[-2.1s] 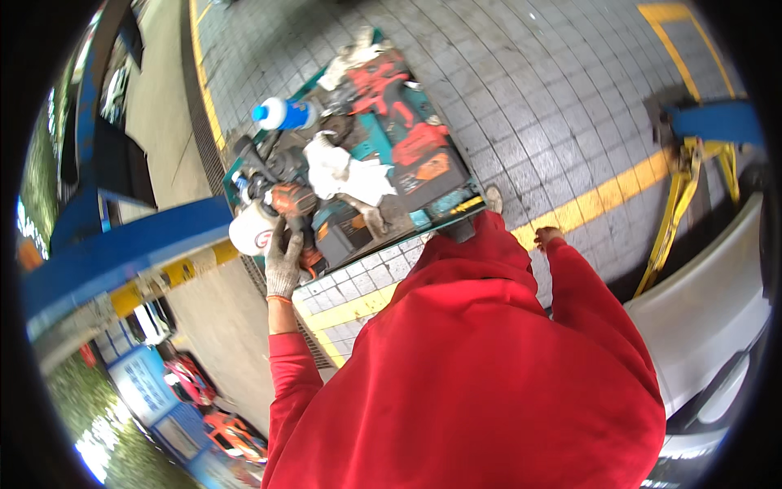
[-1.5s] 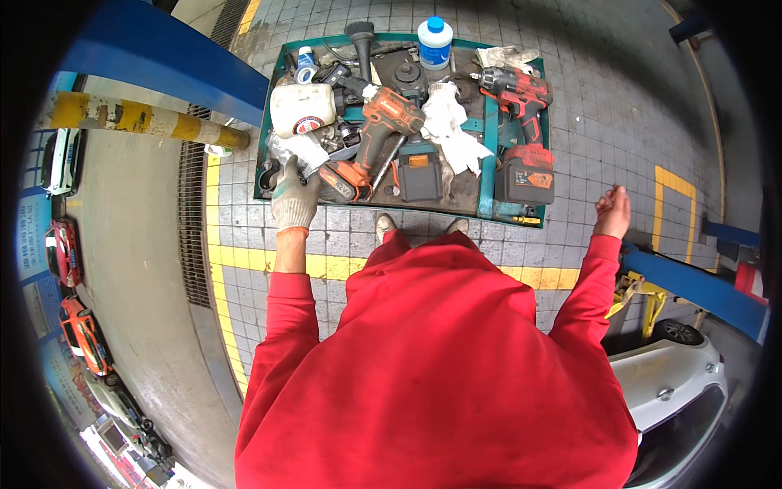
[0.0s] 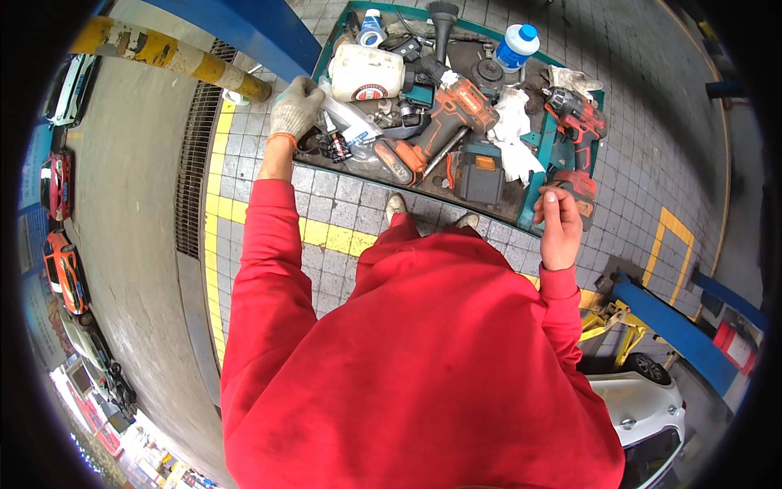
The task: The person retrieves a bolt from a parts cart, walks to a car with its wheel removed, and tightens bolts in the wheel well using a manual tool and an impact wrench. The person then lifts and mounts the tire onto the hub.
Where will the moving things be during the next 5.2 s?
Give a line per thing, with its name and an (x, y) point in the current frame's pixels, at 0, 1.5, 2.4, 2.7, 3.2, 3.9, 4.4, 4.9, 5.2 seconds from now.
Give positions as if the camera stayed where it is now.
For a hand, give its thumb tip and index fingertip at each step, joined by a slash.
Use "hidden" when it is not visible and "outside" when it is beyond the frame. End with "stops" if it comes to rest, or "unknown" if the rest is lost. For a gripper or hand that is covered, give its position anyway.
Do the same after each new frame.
clear plastic bag of zip ties: (347, 122) (431, 95) (472, 86) (480, 88) (471, 79) (406, 88) (399, 89) (388, 114) (399, 112)
white zip tie: hidden hidden hidden hidden hidden hidden (328, 156) (337, 183) (340, 181)
white zip tie: hidden hidden hidden hidden hidden hidden (324, 155) (334, 182) (336, 178)
left hand: (319, 89)/(310, 87) (422, 127)/(419, 108) (428, 165)/(406, 113) (426, 163)/(415, 139) (390, 150)/(380, 123) (326, 165)/(321, 154) (302, 211)/(307, 204) (318, 226)/(320, 219) (314, 226)/(315, 215)
right hand: (549, 195)/(541, 192) (465, 112)/(448, 105) (491, 112)/(479, 102) (492, 110)/(477, 94) (457, 116)/(457, 83) (394, 125)/(401, 95) (387, 120)/(385, 90) (372, 148)/(372, 108) (380, 149)/(380, 109)

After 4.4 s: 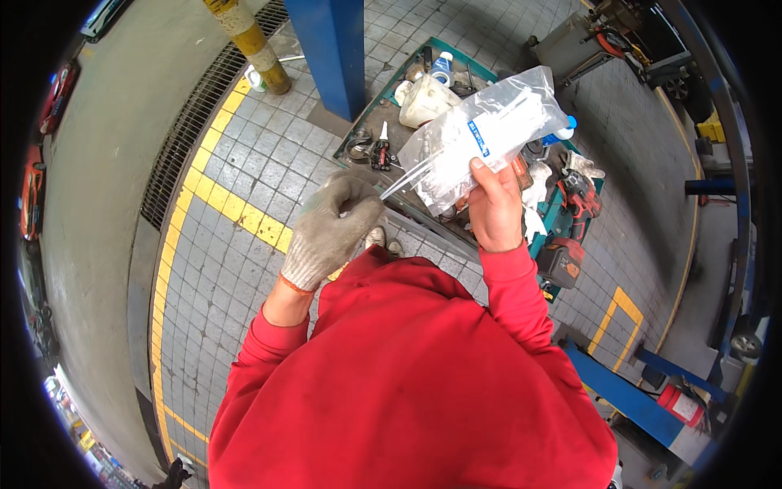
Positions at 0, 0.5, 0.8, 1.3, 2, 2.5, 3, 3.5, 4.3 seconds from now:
clear plastic bag of zip ties: (481, 137) (460, 152) (466, 154) (478, 152) (462, 115) (384, 136) (384, 136) hidden hidden
white zip tie: (418, 170) (415, 196) (419, 195) (416, 203) (313, 245) (264, 286) (158, 339) (136, 379) (121, 424)
white zip tie: (414, 167) (413, 194) (417, 192) (413, 199) (308, 241) (258, 281) (158, 339) (136, 379) (122, 426)
left hand: (376, 210)/(375, 206) (388, 230)/(383, 224) (384, 229)/(379, 219) (372, 241)/(367, 229) (278, 303)/(282, 285) (245, 340)/(250, 329) (178, 381)/(182, 373) (136, 392)/(137, 385) (125, 436)/(126, 431)
right hand: (477, 159)/(478, 135) (458, 178)/(460, 144) (461, 181)/(466, 147) (476, 175)/(482, 145) (459, 147)/(459, 119) (309, 258)/(313, 259) (153, 339)/(158, 341) (132, 381)/(138, 382) (122, 428)/(124, 426)

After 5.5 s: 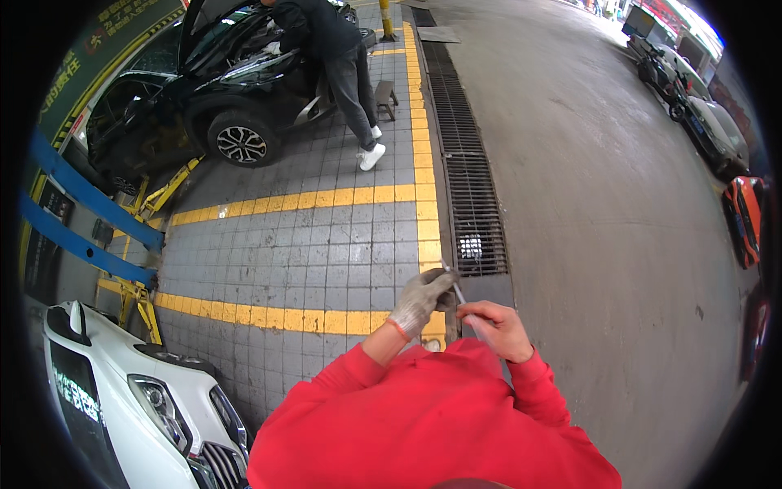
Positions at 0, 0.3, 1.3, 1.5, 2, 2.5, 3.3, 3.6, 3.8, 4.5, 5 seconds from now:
white zip tie: (459, 296) (515, 197) (474, 28) (462, 20) (425, 7) outside outside outside outside (298, 4) (286, 22)
white zip tie: (456, 289) (492, 201) (461, 30) (452, 21) (417, 6) outside hidden hidden hidden (304, 3) (295, 27)
left hand: (450, 275)/(454, 279) (483, 171)/(485, 180) (456, 23)/(457, 27) (446, 14)/(448, 18) (418, 4)/(418, 8) outside outside outside outside (300, 4)/(299, 6) (290, 28)/(291, 31)
right hand: (470, 321)/(461, 311) (503, 196)/(498, 187) (475, 27)/(473, 27) (463, 20)/(460, 20) (428, 7)/(428, 9) outside outside outside outside (298, 4)/(298, 5) (287, 20)/(288, 22)

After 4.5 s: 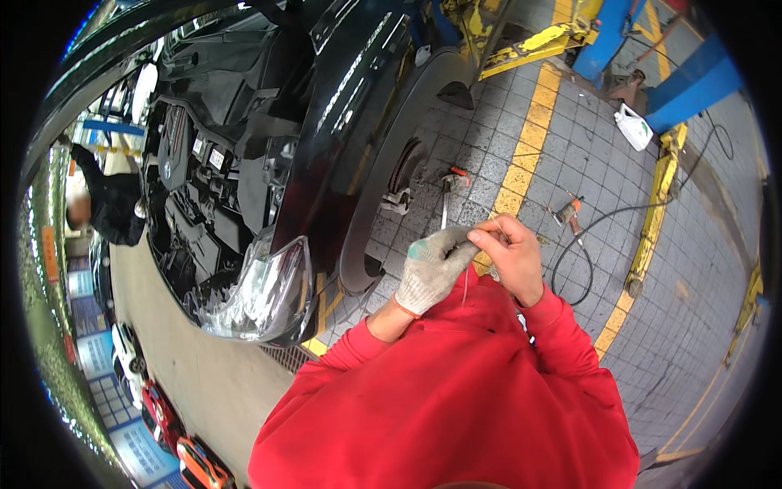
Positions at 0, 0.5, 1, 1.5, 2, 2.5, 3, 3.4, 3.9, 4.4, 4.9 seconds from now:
white zip tie: (486, 235) (487, 150) (394, 120) (368, 108) (367, 106) (367, 105) (367, 103) (367, 103) (349, 110) (336, 88) (331, 103)
white zip tie: (467, 276) (431, 187) (406, 178) (405, 173) (405, 173) (404, 174) (398, 174) (319, 159) hidden hidden hidden
left hand: (474, 245)/(471, 236) (425, 165)/(419, 166) (391, 158)/(383, 157) (390, 154)/(385, 153) (392, 156)/(386, 156) (391, 157)/(386, 157) (386, 164)/(381, 161) (328, 169)/(316, 164) (252, 119)/(241, 108) (240, 114)/(230, 101) (239, 121)/(229, 108)
right hand: (471, 235)/(476, 233) (493, 152)/(490, 159) (402, 127)/(394, 126) (376, 112)/(367, 110) (359, 109)/(350, 112) (361, 109)/(347, 108) (357, 117)/(345, 113) (348, 104)/(338, 102) (351, 100)/(343, 103) (337, 97)/(329, 101) (334, 108)/(330, 103)

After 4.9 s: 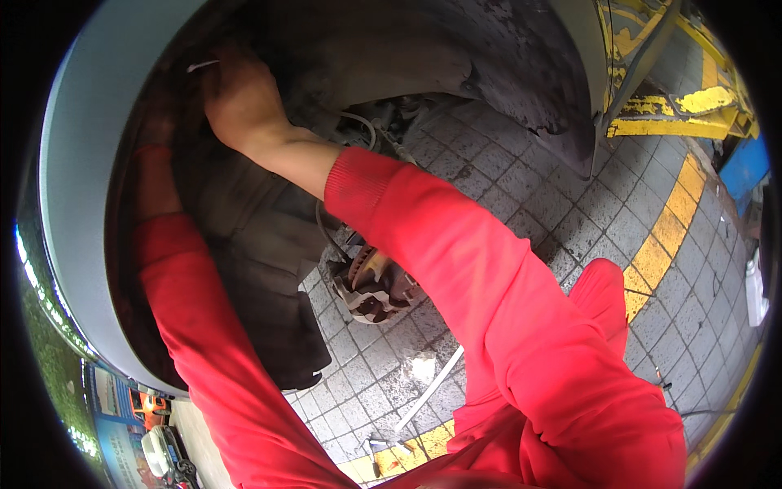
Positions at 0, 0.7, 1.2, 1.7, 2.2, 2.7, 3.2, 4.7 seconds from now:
white zip tie: (204, 65) hidden hidden (254, 27) (217, 32) (225, 33) (254, 45) (260, 30)
left hand: (169, 88)/(163, 68) (172, 129)/(163, 110) (178, 128)/(169, 108) (165, 94)/(163, 74) (158, 90)/(158, 71) (154, 101)/(154, 87) (161, 90)/(161, 85) (168, 81)/(165, 71)
right hand: (209, 75)/(208, 65) (230, 90)/(219, 77) (240, 89)/(239, 77) (218, 58)/(214, 68) (202, 65)/(203, 73) (203, 69)/(202, 61) (229, 66)/(222, 58) (234, 41)/(228, 43)

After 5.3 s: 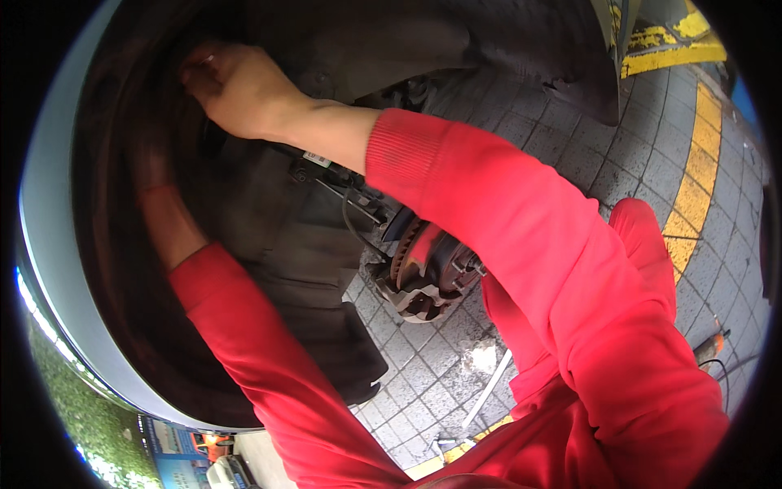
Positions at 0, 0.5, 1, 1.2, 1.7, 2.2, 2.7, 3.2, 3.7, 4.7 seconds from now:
white zip tie: (208, 60) hidden hidden hidden hidden hidden hidden hidden (193, 90) (189, 81)
white zip tie: hidden hidden hidden hidden (160, 121) (158, 105) (155, 115) (187, 137) (221, 162) (225, 159)
left hand: (156, 120)/(151, 107) (172, 108)/(147, 119) (173, 133)/(148, 134) (177, 119)/(159, 110) (180, 106)/(169, 88) (189, 96)/(168, 76) (182, 112)/(167, 98) (188, 93)/(176, 77) (156, 91)/(163, 79) (175, 84)/(156, 80)
right hand: (189, 79)/(187, 72) (186, 87)/(186, 79) (187, 87)/(187, 79) (187, 90)/(187, 79) (191, 97)/(192, 82) (203, 92)/(201, 72) (190, 86)/(196, 74) (195, 88)/(195, 78) (196, 87)/(192, 76) (196, 92)/(205, 77)

